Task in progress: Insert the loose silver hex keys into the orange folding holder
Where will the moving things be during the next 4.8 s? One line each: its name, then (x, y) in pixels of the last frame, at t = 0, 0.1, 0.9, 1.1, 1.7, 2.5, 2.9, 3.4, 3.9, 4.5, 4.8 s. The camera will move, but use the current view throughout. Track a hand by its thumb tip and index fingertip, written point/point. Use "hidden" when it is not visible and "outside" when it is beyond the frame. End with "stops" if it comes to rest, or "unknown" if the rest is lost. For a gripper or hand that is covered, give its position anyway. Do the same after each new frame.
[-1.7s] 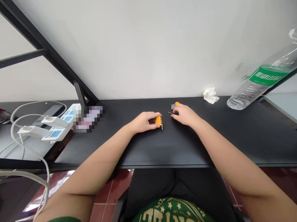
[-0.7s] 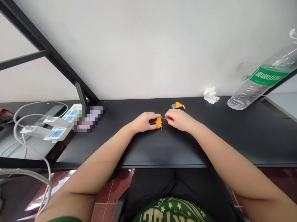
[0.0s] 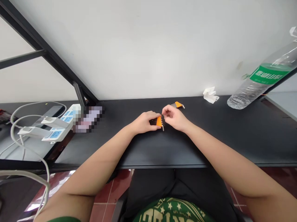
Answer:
orange hex key holder: (159, 121) (158, 121) (155, 120) (154, 120) (153, 118) (145, 108) stops
orange hex key holder: (178, 104) (178, 104) (178, 104) (178, 104) (173, 110) (160, 119) (158, 116) (157, 116) (156, 116) (153, 115) (154, 115)
left hand: (160, 127)/(162, 121) (159, 127)/(161, 120) (155, 125)/(160, 114) (154, 124)/(159, 117) (155, 121)/(155, 116) (161, 124)/(161, 117) (161, 122)/(160, 113) (159, 121)/(160, 113) (159, 122)/(160, 114) (156, 121)/(157, 112) (155, 121)/(157, 112)
right hand: (165, 120)/(164, 116) (165, 118)/(165, 113) (165, 119)/(166, 113) (165, 116)/(167, 111) (176, 113)/(171, 110) (165, 119)/(162, 119) (163, 117)/(164, 120) (166, 116)/(165, 117) (164, 121)/(164, 120) (167, 110)/(171, 114) (170, 111)/(175, 116)

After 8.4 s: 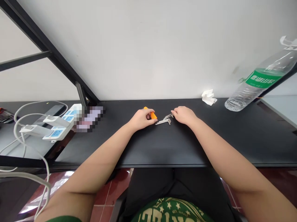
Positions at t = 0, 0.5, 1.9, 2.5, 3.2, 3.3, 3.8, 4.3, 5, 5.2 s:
silver hex key: hidden hidden hidden hidden (163, 126) (162, 122) (161, 115) (162, 115) (161, 119) (161, 119)
right hand: (172, 110)/(175, 116) (170, 118)/(169, 119) (169, 112)/(167, 113) (160, 119)/(161, 116) (171, 125)/(171, 125) (169, 122)/(169, 123) (169, 114)/(166, 117) (170, 113)/(166, 118) (162, 120)/(160, 119) (162, 118)/(162, 118)

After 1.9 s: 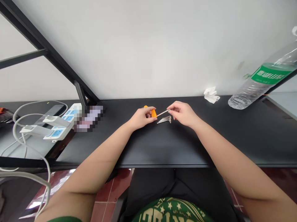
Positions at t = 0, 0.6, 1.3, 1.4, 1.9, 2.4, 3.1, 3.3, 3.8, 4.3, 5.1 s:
silver hex key: hidden hidden (164, 125) (162, 121) (162, 114) (162, 114) (161, 118) (161, 118) hidden hidden hidden
silver hex key: hidden hidden hidden hidden hidden hidden hidden hidden (165, 122) (161, 114) (161, 116)
left hand: (157, 120)/(156, 111) (159, 119)/(159, 110) (156, 119)/(157, 109) (155, 118)/(156, 108) (156, 119)/(157, 110) (156, 120)/(157, 110) (159, 122)/(161, 114) (159, 122)/(160, 113) (157, 121)/(158, 111) (157, 121)/(159, 112) (158, 121)/(161, 110)
right hand: (169, 111)/(168, 112) (160, 118)/(161, 115) (172, 124)/(172, 125) (170, 121)/(170, 122) (170, 112)/(167, 116) (170, 112)/(166, 117) (162, 119)/(161, 118) (163, 117)/(162, 117) (172, 123)/(173, 124) (169, 113)/(165, 117) (160, 118)/(161, 119)

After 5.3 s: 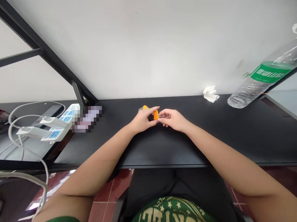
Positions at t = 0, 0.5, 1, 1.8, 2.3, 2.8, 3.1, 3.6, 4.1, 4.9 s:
silver hex key: hidden hidden (164, 120) (161, 113) (160, 115) (160, 116) (160, 116) hidden hidden hidden
left hand: (158, 121)/(160, 108) (158, 122)/(160, 111) (155, 119)/(155, 109) (157, 121)/(157, 112) (157, 123)/(157, 113) (158, 124)/(158, 115) stops
right hand: (158, 120)/(159, 118) (160, 123)/(158, 122) (170, 118)/(169, 121) (169, 114)/(167, 117) (168, 113)/(165, 117) (168, 115)/(165, 120) (166, 116)/(163, 121) stops

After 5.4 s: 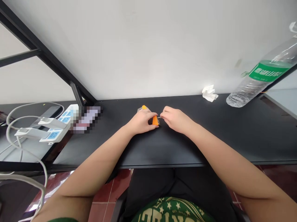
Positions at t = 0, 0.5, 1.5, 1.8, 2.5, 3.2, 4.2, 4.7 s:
small silver hex key: hidden hidden (162, 117) (163, 117) (167, 123) (160, 116) hidden hidden
right hand: (165, 117)/(165, 122) (164, 119)/(162, 116) (168, 117)/(167, 119) (168, 117)/(166, 118) (173, 127)/(173, 126) (166, 116)/(165, 120) (160, 119)/(158, 121) (157, 117)/(163, 118)

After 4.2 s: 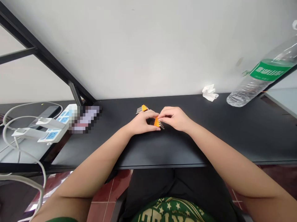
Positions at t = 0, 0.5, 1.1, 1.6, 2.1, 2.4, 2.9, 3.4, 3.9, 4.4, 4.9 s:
orange hex key holder: (157, 123) (157, 122) (153, 116) (154, 117) (155, 119) (155, 119) (157, 122) (160, 124) (159, 123) (158, 118) (157, 117)
tiny silver hex key: hidden hidden (167, 119) (160, 113) (159, 114) (159, 115) hidden hidden hidden hidden hidden
left hand: (160, 130)/(162, 120) (161, 129)/(162, 119) (156, 122)/(157, 112) (156, 123)/(158, 111) (157, 124)/(159, 113) (157, 125)/(159, 114) (159, 128)/(162, 118) (162, 129)/(166, 120) (163, 128)/(163, 122) (159, 124)/(161, 114) (161, 123)/(160, 114)
right hand: (160, 119)/(158, 121) (157, 117)/(163, 118) (172, 121)/(172, 123) (167, 116)/(166, 118) (166, 115)/(164, 118) (165, 116)/(164, 119) (163, 118)/(161, 124) (159, 119)/(166, 116) (157, 118)/(162, 119) (157, 119)/(158, 116) (157, 119)/(159, 115)

